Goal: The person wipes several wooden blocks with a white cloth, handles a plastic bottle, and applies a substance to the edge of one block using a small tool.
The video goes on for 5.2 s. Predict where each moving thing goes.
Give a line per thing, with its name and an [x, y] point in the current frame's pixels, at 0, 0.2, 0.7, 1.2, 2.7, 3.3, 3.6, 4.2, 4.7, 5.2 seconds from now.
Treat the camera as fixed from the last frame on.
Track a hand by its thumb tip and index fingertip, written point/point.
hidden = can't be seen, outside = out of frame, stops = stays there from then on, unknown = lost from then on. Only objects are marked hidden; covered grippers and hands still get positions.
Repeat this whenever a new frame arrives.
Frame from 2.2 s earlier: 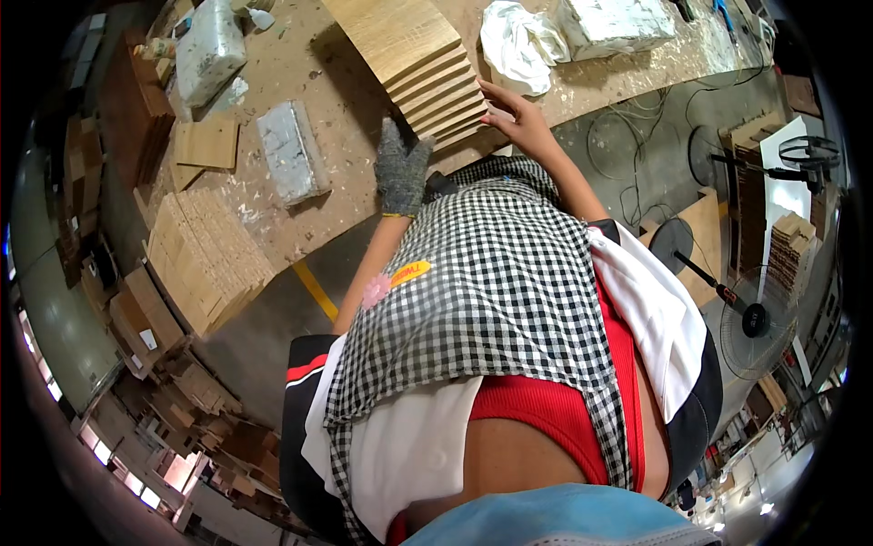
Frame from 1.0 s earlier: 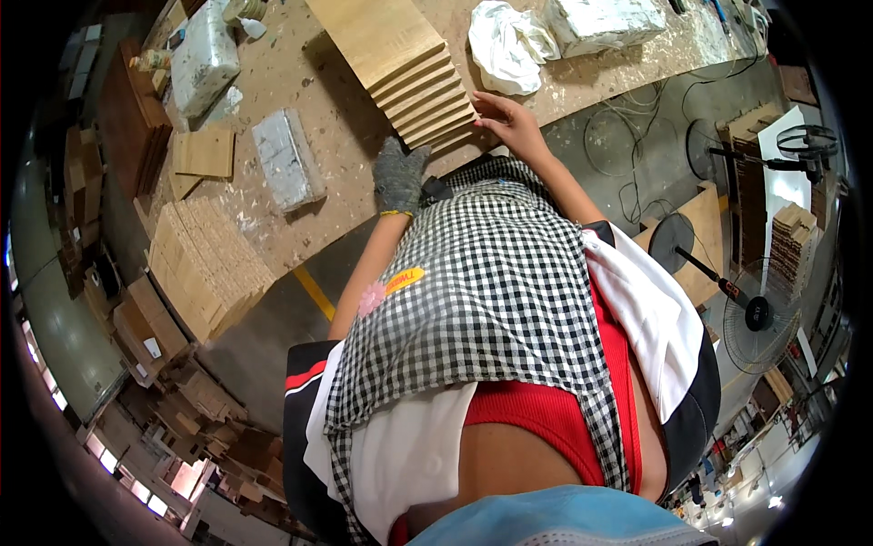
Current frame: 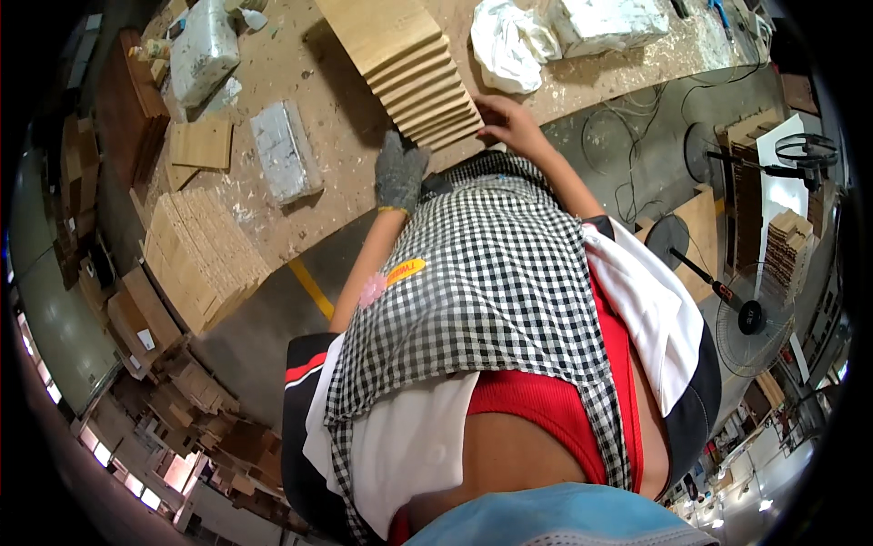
small blue sanding block: hidden hidden outside [480, 12] [430, 60] [366, 100] [440, 77] [434, 89] [460, 74] [391, 134]
light wooden board with holes: [379, 27] [370, 11] [363, 4] stops
left hand: [427, 148]/[404, 132] [431, 151]/[410, 135] [414, 153]/[393, 134] [366, 36]/[333, 28] [380, 29]/[364, 12] [378, 32]/[365, 15] [381, 31]/[363, 14] [376, 29]/[370, 17] [376, 31]/[375, 17] [378, 38]/[374, 23]
right hand: [482, 130]/[474, 96] [486, 130]/[474, 99] outside [482, 33]/[480, 2] [433, 82]/[429, 40] [390, 123]/[369, 90] [442, 97]/[442, 58] [441, 109]/[434, 71] [462, 92]/[464, 55] [412, 155]/[389, 126]

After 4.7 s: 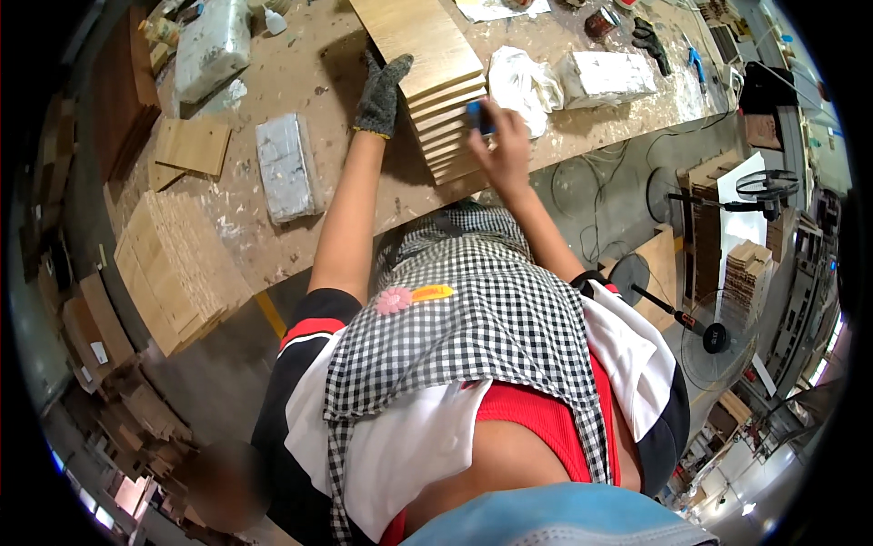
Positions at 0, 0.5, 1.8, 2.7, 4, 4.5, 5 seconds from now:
small blue sanding block: [479, 117] [405, 165] [447, 161] [429, 174] [427, 192] [434, 184] [451, 186]
right hand: [477, 135]/[487, 101] [420, 188]/[407, 157] [454, 180]/[455, 149] [437, 197]/[429, 174] [433, 218]/[428, 192] [436, 206]/[435, 183] [457, 208]/[449, 184]

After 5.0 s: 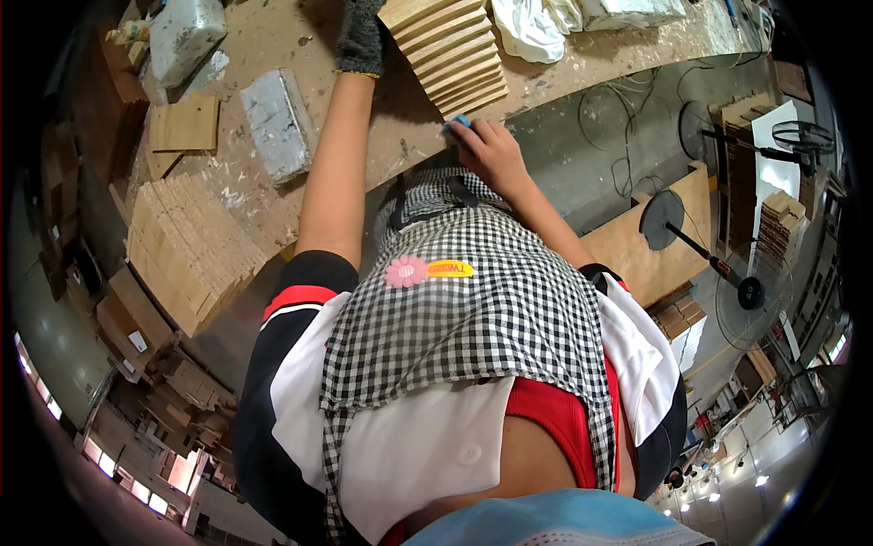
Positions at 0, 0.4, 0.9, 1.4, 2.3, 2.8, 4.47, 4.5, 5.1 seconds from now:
small blue sanding block: [458, 126] [465, 126] [511, 101] [559, 85] outside stops
white cloth: [533, 26] [533, 26] [533, 26] [533, 26] [550, 46] [413, 29] [469, 65] [479, 60] [421, 106]
right hand: [468, 148]/[456, 124] [472, 149]/[464, 127] [508, 118]/[514, 97] [547, 96]/[562, 78] [548, 15]/[551, 4] [418, 52]/[376, 31] [487, 88]/[466, 67] [501, 81]/[484, 56] [442, 126]/[422, 116]

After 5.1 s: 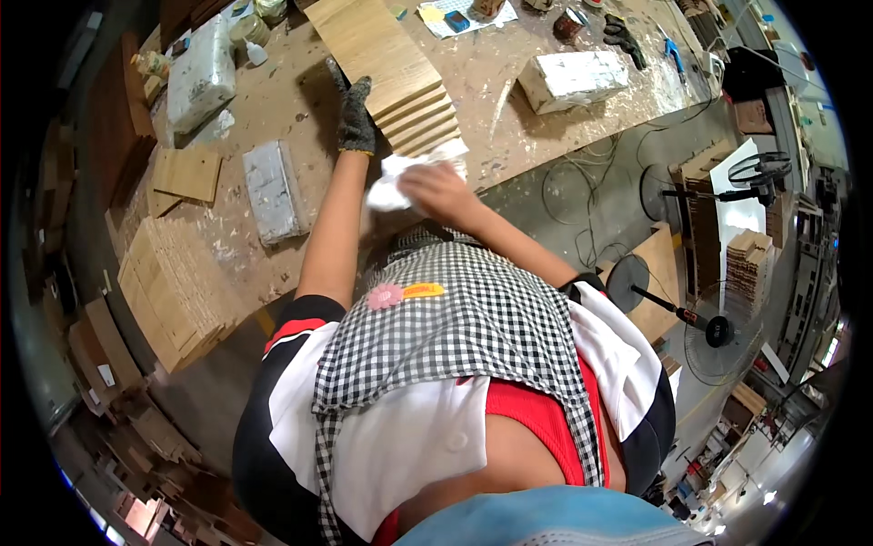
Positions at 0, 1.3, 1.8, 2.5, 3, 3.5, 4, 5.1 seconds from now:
stack of light wooden boards: [409, 112] [409, 112] [409, 112] [409, 112] [402, 115] [398, 144] [414, 139] [448, 123]
white cloth: [404, 177] [429, 182] [513, 161] [457, 169] [509, 144] [509, 144] [509, 144] [462, 79]
light wooden board with holes: [374, 51] [374, 51] [374, 51] [374, 51] [361, 51] [369, 71] [381, 72] [427, 41]
left hand: [370, 84]/[345, 64] [368, 80]/[372, 76] [368, 78]/[370, 75] [364, 81]/[367, 74] [348, 97]/[360, 89] [357, 121]/[371, 114] [385, 104]/[400, 89] [493, 117]/[449, 74]
right hand: [419, 196]/[404, 186] [434, 207]/[421, 193] [515, 172]/[509, 161] [468, 185]/[458, 174] [439, 67]/[439, 60] [424, 93]/[422, 87] [451, 62]/[421, 79] [473, 30]/[470, 17]

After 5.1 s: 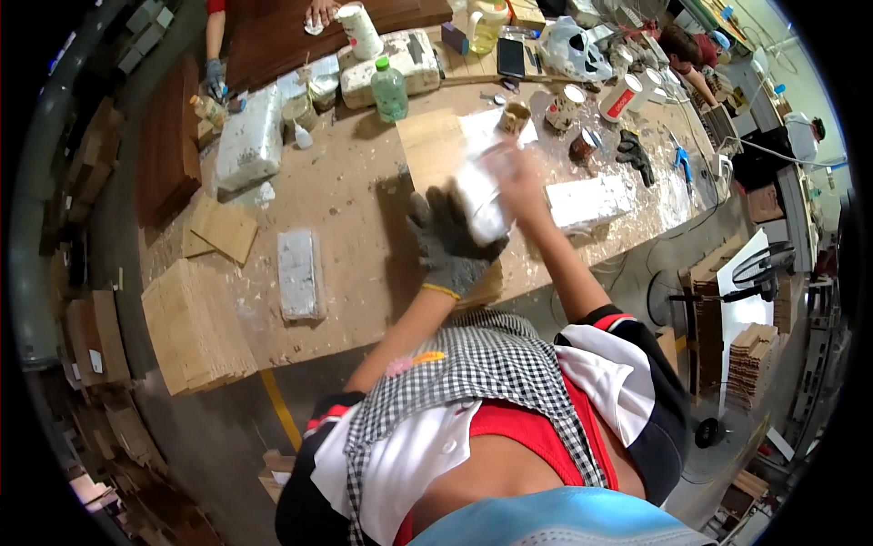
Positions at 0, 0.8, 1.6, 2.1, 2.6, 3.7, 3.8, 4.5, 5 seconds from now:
white cloth: [480, 198] [393, 80] [559, 127] [482, 152] [411, 163] [367, 250] [318, 259] [368, 137] [319, 191]
green plastic bottle: [389, 91] [404, 93] [541, 149] [560, 154] stops
light wooden board with holes: [442, 171] [442, 171] [399, 175] [411, 209] [416, 211] [301, 268] [308, 276] [295, 268] [304, 276]
left hand: [501, 240]/[467, 197] [517, 247]/[492, 205] [394, 228]/[385, 199] [346, 264]/[375, 237] [367, 248]/[385, 236] [279, 316]/[291, 301] [285, 322]/[296, 303] [320, 317]/[311, 295] [330, 322]/[290, 308]
right hand: [489, 163]/[488, 148] [386, 82]/[393, 65] [561, 122]/[572, 109] [488, 150]/[487, 130] [408, 168]/[400, 151] [364, 276]/[348, 258] [327, 297]/[309, 288] [344, 162]/[347, 149] [300, 214]/[297, 194]

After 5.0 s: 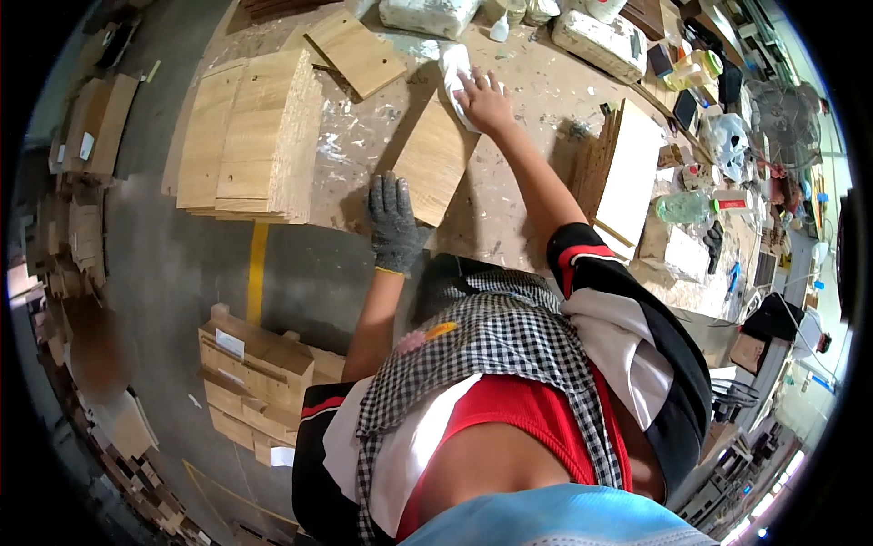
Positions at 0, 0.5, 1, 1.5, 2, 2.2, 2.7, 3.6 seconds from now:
white cloth: [461, 82] [482, 219] [482, 221] [519, 226] [666, 228] [653, 216] [715, 180] [702, 178]
green plastic bottle: [685, 207] [685, 207] [685, 207] [685, 207] [685, 207] [685, 207] [683, 207] [672, 183]
light wooden board with holes: [435, 156] [397, 137] [349, 169] [362, 141] stops
light wooden board with holes: [630, 173] [630, 173] [630, 173] [630, 173] [630, 173] [630, 173] [640, 178] [572, 136]
flat plastic-wrapped brick: [433, 151] [433, 151] [433, 151] [433, 151] [435, 149] [449, 160] [468, 176] [468, 176]
left hand: [430, 215]/[403, 180] [373, 185]/[364, 175] [316, 219]/[325, 202] [343, 180]/[337, 169] [453, 163]/[402, 130] [462, 174]/[413, 144] [633, 227]/[619, 162] [505, 141]/[546, 133]
right hand: [456, 93]/[460, 73] [499, 216]/[490, 212] [499, 225]/[491, 216] [538, 236]/[533, 228] [672, 234]/[678, 225] [658, 225]/[664, 218] [699, 186]/[710, 186] [699, 184]/[712, 185]

